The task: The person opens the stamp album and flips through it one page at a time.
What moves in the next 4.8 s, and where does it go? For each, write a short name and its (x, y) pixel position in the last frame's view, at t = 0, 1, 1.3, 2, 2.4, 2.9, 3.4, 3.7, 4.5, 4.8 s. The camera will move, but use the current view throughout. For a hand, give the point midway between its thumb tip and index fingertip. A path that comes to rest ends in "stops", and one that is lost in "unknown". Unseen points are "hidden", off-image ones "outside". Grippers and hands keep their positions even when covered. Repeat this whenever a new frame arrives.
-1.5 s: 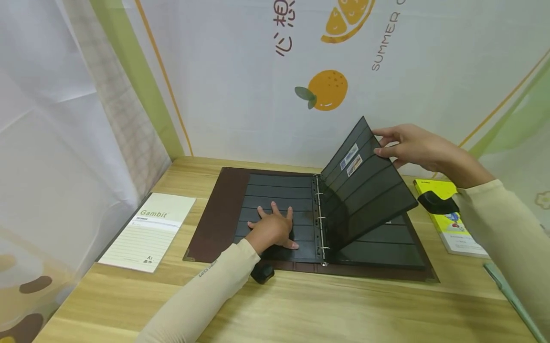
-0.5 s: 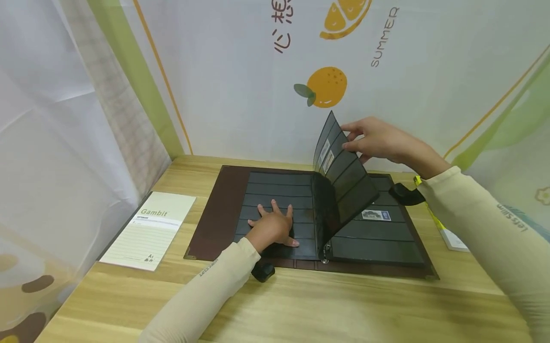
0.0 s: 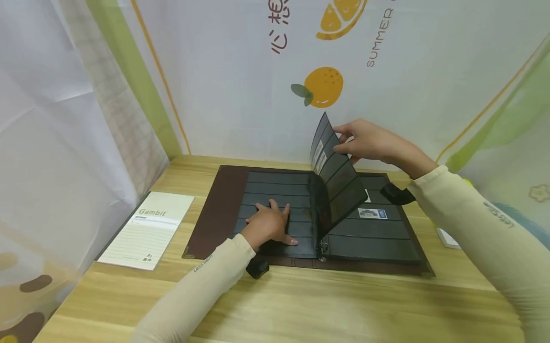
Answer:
black album page with two pale stamps: (333, 181) (319, 166) (301, 191) (278, 207) (277, 212) (280, 212) (282, 206) stops
black album page with white and blue stamps: (368, 223) (368, 223) (368, 223) (368, 223) (368, 223) (368, 223) (368, 223) (368, 223) (377, 213) (379, 211)
left hand: (294, 224) (324, 162) (295, 165) (247, 202) (245, 217) (244, 228) (290, 228) (292, 237) (292, 237) unknown
right hand: (333, 139) (326, 140) (352, 164) (379, 199) (378, 198) (379, 197) (386, 186) (390, 186) (386, 180) (392, 179)

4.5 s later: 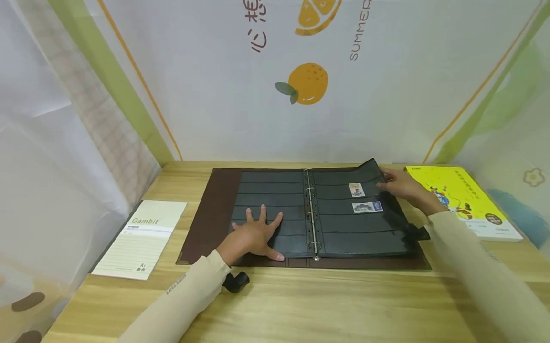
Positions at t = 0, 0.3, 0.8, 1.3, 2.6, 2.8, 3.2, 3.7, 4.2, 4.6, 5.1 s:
black album page with white and blue stamps: (357, 210) (358, 208) (362, 199) (348, 186) (318, 178) (310, 177) (308, 180) (305, 167) (299, 172) (291, 188) (280, 196)
right hand: (378, 176) (383, 174) (384, 157) (361, 131) (317, 127) (314, 126) (313, 134) (304, 137) (296, 135) (311, 133) (356, 166)

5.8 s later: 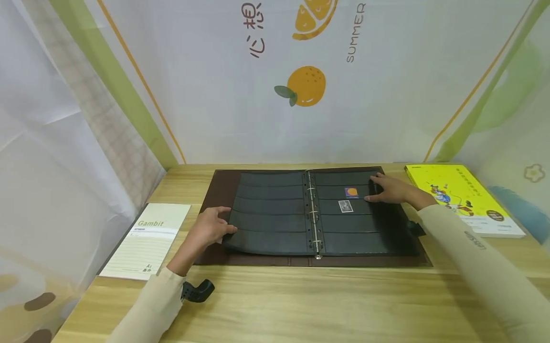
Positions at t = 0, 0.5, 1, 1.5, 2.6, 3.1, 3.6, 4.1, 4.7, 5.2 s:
black album page with orange stamp: (359, 212) (359, 212) (357, 210) (359, 208) (354, 205) (349, 190) (329, 183) (320, 183) (306, 178) (298, 177)
left hand: (232, 219) (234, 226) (282, 222) (289, 222) (290, 228) unknown
right hand: (370, 188) (374, 187) (371, 183) (375, 174) (383, 165) (372, 141) (338, 128) (326, 129) (305, 130) (304, 131)

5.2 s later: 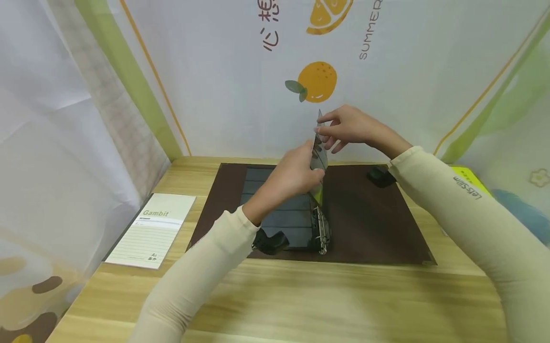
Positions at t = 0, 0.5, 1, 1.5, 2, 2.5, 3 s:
black album page with orange stamp: (319, 173) (298, 178) (294, 184) (291, 188) (280, 190) (278, 203) (279, 208)
left hand: (318, 155) (281, 169) (274, 175) (264, 177) (247, 182) (241, 195) (241, 211)
right hand: (316, 128) (351, 181) (360, 200) (360, 199) unknown

